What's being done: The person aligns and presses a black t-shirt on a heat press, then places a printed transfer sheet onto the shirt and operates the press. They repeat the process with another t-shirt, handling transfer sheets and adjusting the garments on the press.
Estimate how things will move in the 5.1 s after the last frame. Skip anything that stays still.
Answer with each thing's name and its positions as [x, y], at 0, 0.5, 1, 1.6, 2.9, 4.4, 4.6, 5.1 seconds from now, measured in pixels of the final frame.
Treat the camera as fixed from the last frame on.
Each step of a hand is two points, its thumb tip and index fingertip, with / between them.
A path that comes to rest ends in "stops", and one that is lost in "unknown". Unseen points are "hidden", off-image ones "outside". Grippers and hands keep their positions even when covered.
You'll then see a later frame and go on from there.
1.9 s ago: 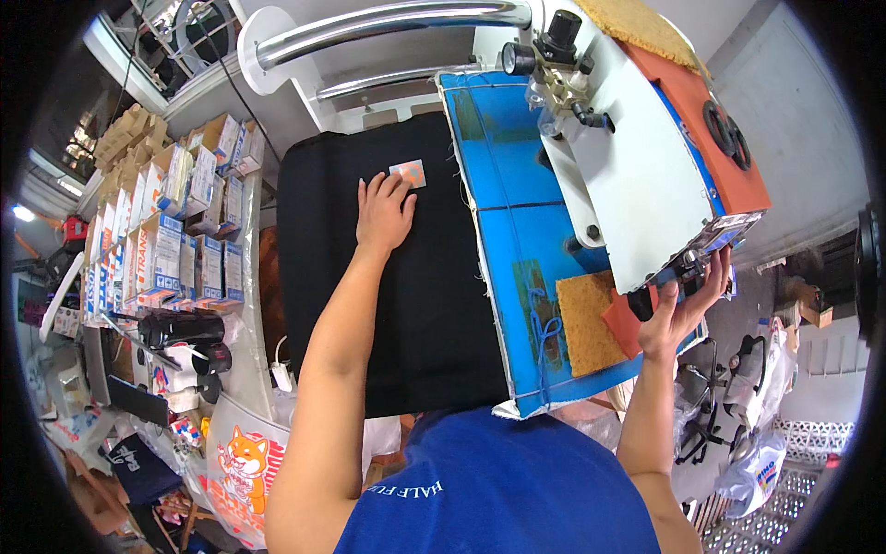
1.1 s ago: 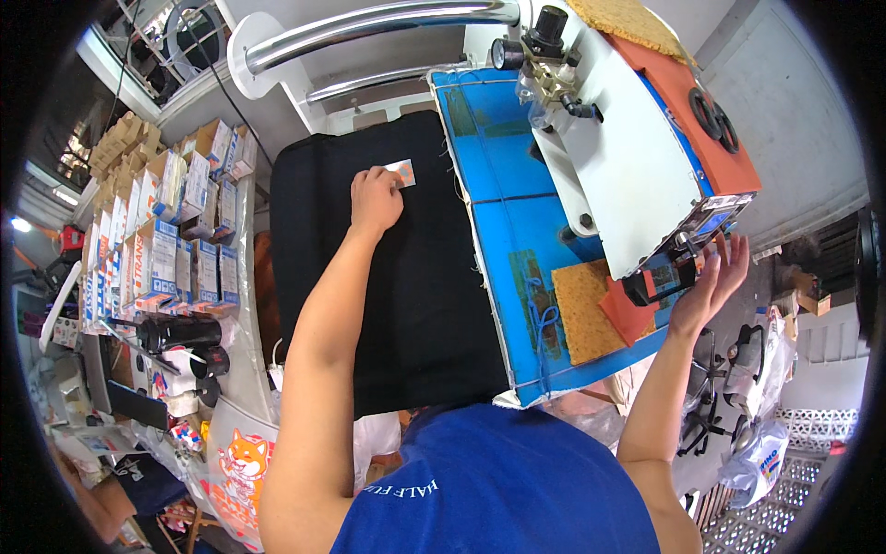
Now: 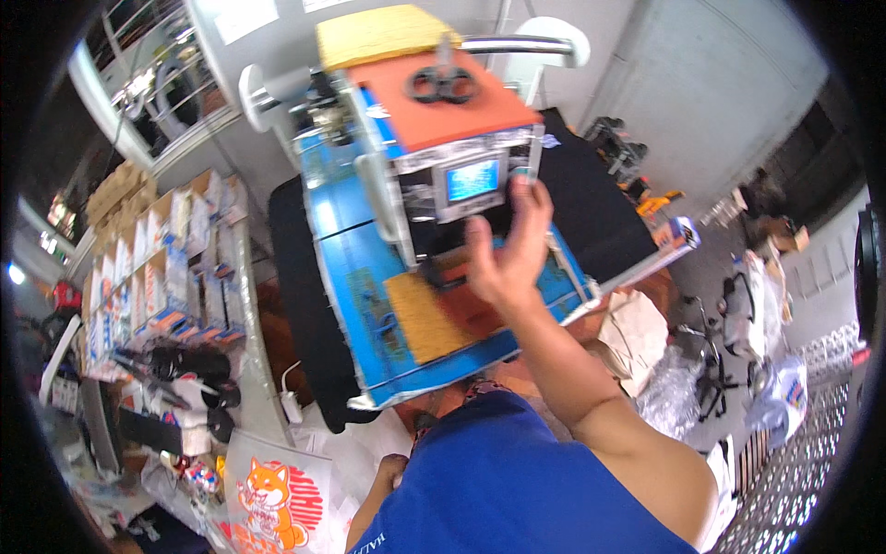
sliding heat press head with blue platen: [422, 222] [361, 232] stops
black t-shirt with pink leopard print: [588, 208] [572, 203] [643, 254] [657, 441] [616, 430] [629, 264] [592, 185] [542, 200]
left hand: [404, 465]/[408, 462] [420, 468]/[418, 467] [558, 333]/[578, 330] [649, 456]/[650, 456] [571, 441]/[561, 423] [578, 308]/[584, 291] [505, 151]/[494, 150] [451, 116]/[447, 119]
right hand: [486, 225]/[524, 181] [546, 286]/[556, 279] [724, 272]/[720, 267] [604, 441]/[599, 454] [645, 405]/[628, 388] [670, 223]/[664, 217] [628, 129]/[628, 129] [564, 106]/[565, 111]

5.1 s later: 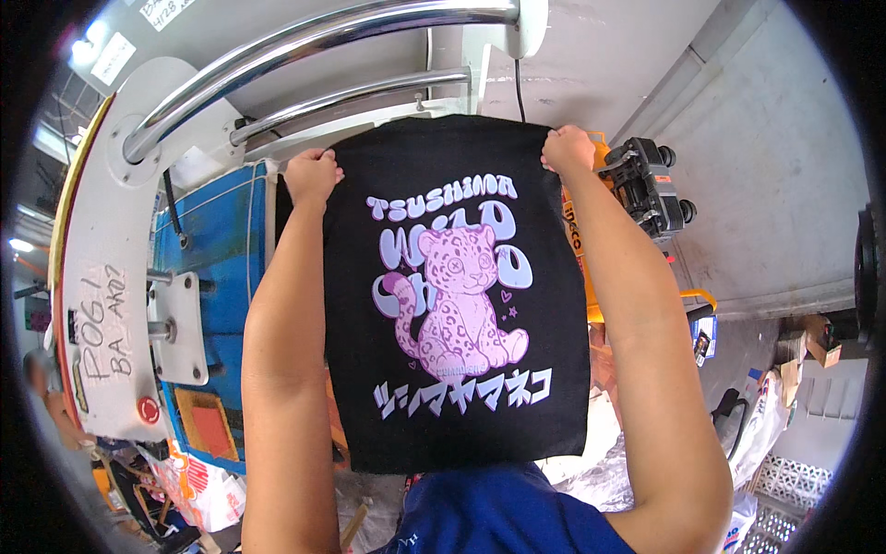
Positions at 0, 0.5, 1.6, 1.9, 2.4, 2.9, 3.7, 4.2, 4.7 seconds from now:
sliding heat press head with blue platen: [166, 319] [166, 319] [166, 319] [166, 319] [166, 319] [160, 320] [279, 362] [436, 315] [424, 318]
black t-shirt with pink leopard print: [454, 294] [464, 317] [456, 316] [456, 322] [442, 319] [339, 237] stops
left hand: [330, 154]/[330, 157] [417, 215]/[407, 185] [350, 419]/[348, 419] [362, 453]/[346, 440] [288, 520]/[281, 516] [149, 423]/[141, 429] [298, 550]/[282, 541] [314, 548]/[319, 547] [234, 483]/[238, 478]
right hand: [548, 137]/[552, 145] [482, 195]/[496, 173] [587, 383]/[595, 388] [477, 272]/[490, 241] [436, 199]/[448, 174] [573, 372]/[581, 354] [380, 499]/[392, 466] [562, 411]/[637, 381] [628, 389]/[660, 361]

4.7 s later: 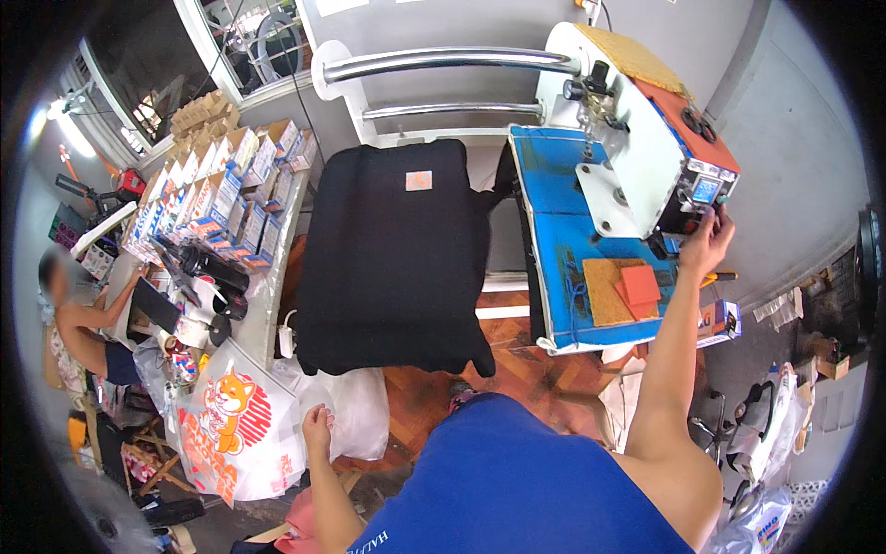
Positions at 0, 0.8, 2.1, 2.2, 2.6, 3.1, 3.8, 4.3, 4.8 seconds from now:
black t-shirt with small orange logo: [395, 256] [329, 225] [522, 459] [539, 440] [398, 398] [350, 379] [332, 218] [371, 199] [368, 201]
left hand: [326, 411]/[328, 408] [315, 229]/[347, 239] [409, 434]/[428, 410] [399, 464]/[408, 434] [297, 404]/[278, 378] [247, 371]/[245, 367] [236, 161]/[236, 162] [304, 150]/[304, 157] [385, 175]/[378, 157]
right hand: [709, 210]/[717, 206] [536, 323]/[544, 305] unknown

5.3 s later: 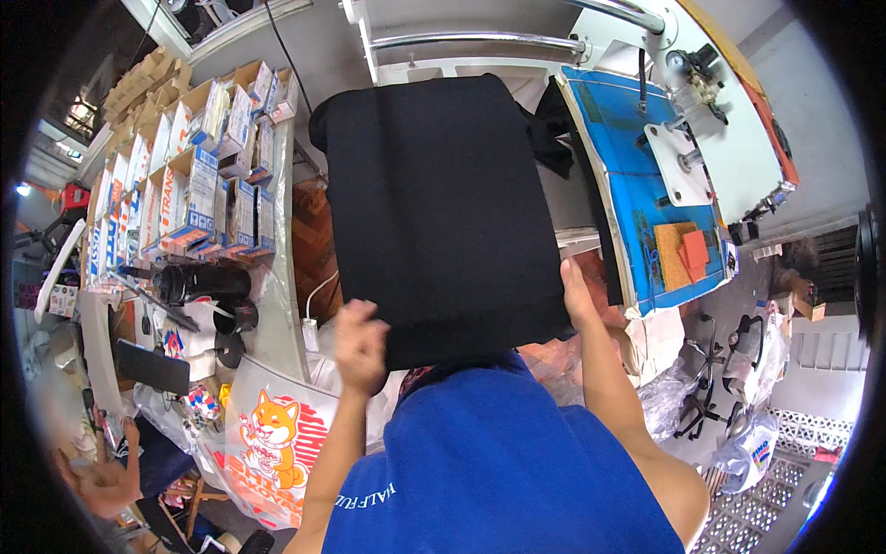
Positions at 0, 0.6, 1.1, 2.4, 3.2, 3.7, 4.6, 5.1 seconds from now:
black t-shirt with small orange logo: [440, 222] [447, 233] [430, 240] [437, 195] [424, 195] [429, 203] [437, 214] [446, 234]
left hand: [380, 331]/[380, 317] [312, 336]/[322, 321] [308, 340]/[317, 335] [312, 194]/[345, 197] [293, 171]/[305, 169] [290, 172]/[301, 172] [346, 284]/[358, 286] [306, 344]/[310, 347]
right hand: [557, 265]/[555, 258] [600, 272]/[580, 263] [593, 277]/[574, 275] [560, 157]/[526, 169] [560, 135]/[547, 138] [553, 145]/[545, 148] [568, 265]/[550, 270] [591, 296]/[581, 289]

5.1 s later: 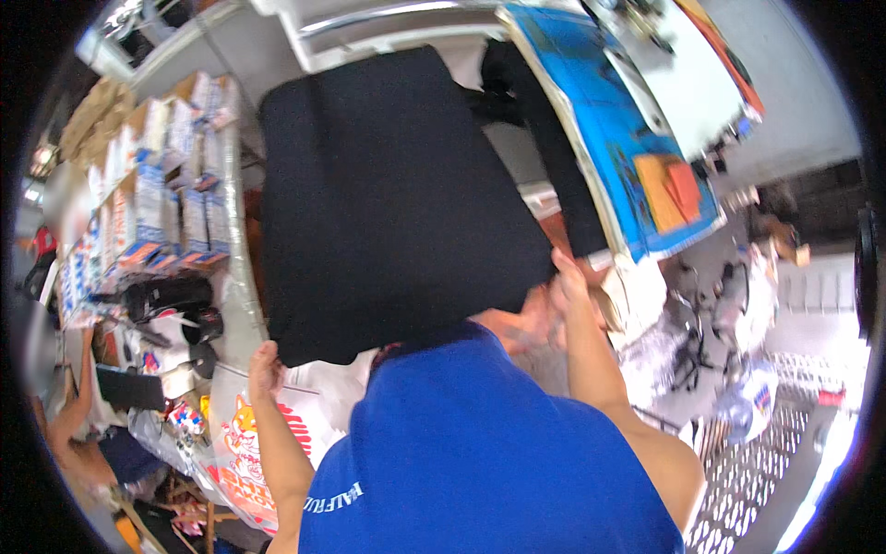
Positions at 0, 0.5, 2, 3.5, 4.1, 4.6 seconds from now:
black t-shirt with small orange logo: [388, 208] [378, 198] [399, 103] stops
Shiba dog transfer sheet: [256, 443] [256, 443] [237, 413] [386, 201] [388, 209] [391, 222]
black-handled scissors: hidden hidden hidden [505, 317] [494, 310] [490, 292]
left hand: [272, 342]/[276, 345] [287, 330]/[295, 330] [214, 490]/[206, 467] [453, 268]/[457, 263] [460, 271]/[466, 264] [468, 286]/[478, 272]
right hand: [556, 254]/[545, 249] [552, 243]/[543, 241] [723, 47]/[724, 46] [509, 328]/[503, 313] [488, 316]/[485, 302] [482, 295]/[481, 286]

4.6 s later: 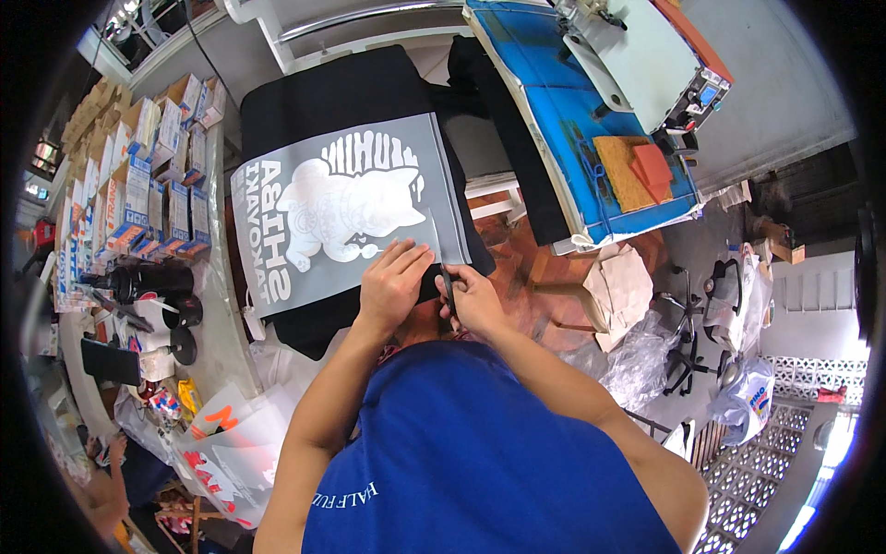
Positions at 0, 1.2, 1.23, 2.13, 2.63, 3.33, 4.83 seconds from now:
Shiba dog transfer sheet: [349, 208] [341, 249] [342, 249] [321, 212] [321, 212] [321, 206] [336, 200]
black-handled scissors: [446, 277] [441, 217] [441, 218] [474, 159] [380, 195] [454, 266] [436, 287]
strip of transfer film: hidden hidden hidden [443, 207] [320, 410] hidden hidden
left hand: [420, 268]/[429, 255] [422, 324]/[413, 285] [416, 318]/[400, 277] [461, 249]/[455, 238] [319, 396]/[328, 388] [381, 246]/[352, 216] [408, 275]/[415, 264]
right hand: [436, 278]/[439, 272] [428, 213]/[429, 214] [430, 214]/[430, 214] [497, 168]/[463, 161] [396, 220]/[377, 182] [441, 278]/[446, 257] [425, 289]/[427, 288]

